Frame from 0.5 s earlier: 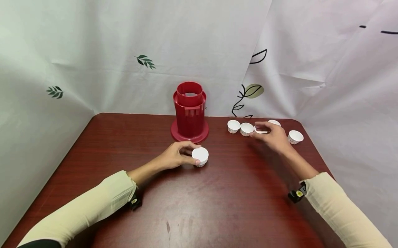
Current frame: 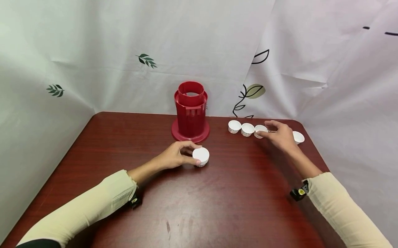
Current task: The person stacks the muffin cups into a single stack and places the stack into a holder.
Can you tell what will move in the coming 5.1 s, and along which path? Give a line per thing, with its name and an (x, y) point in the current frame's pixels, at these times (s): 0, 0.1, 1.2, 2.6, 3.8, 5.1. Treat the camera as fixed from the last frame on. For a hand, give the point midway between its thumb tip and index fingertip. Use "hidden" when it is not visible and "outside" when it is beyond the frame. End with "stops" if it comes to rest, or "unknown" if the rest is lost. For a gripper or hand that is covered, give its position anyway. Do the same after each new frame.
white paper muffin cup: (261, 132) (261, 132) (261, 131) (259, 128) (230, 138) (205, 148)
right hand: (260, 128) (260, 128) (259, 130) (255, 127) (227, 138) (200, 149)

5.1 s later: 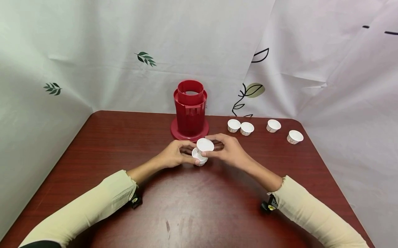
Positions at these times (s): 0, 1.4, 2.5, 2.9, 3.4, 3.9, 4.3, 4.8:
white paper muffin cup: (205, 147) (201, 154) stops
right hand: (200, 148) (199, 156) (204, 154) (211, 152) (217, 147) (225, 142) (232, 136) (237, 130)

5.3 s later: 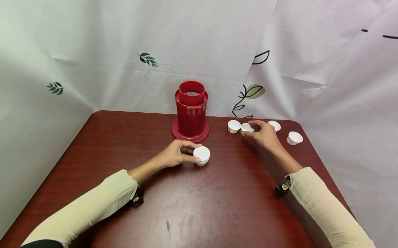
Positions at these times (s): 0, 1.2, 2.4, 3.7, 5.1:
white paper muffin cup: (247, 129) (247, 129) (245, 129) (221, 141) (203, 150)
right hand: (244, 127) (245, 128) (243, 129) (217, 141) (199, 151)

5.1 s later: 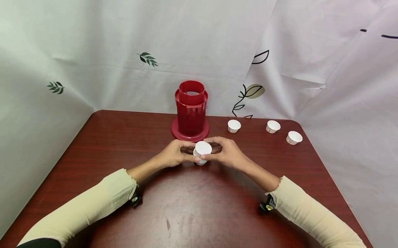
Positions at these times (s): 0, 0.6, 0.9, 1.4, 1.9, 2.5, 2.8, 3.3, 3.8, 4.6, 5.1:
right hand: (199, 151) (199, 155) (199, 157) (200, 157) (200, 156) (199, 156) (204, 154) (213, 144) (221, 138) (235, 128) (234, 125)

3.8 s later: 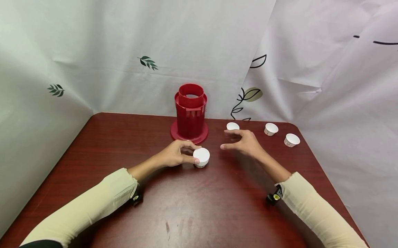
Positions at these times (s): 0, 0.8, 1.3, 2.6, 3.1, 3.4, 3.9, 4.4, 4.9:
white paper muffin cup: (233, 127) (233, 127) (233, 128) (232, 129) (232, 132) (232, 133) (230, 136) (226, 138) (219, 141)
right hand: (221, 140) (233, 130) (233, 128) (230, 128) (229, 132) (229, 132) (228, 135) (223, 138) (215, 141)

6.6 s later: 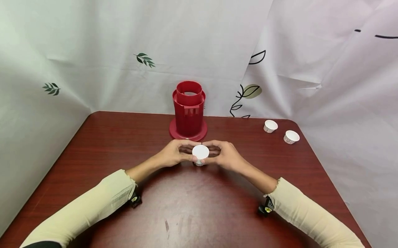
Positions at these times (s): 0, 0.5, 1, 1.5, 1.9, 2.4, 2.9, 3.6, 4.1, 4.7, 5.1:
right hand: (197, 155) (198, 155) (198, 155) (200, 153) (214, 142) (233, 129) (250, 123) (275, 121) (285, 127) (290, 134) (291, 135)

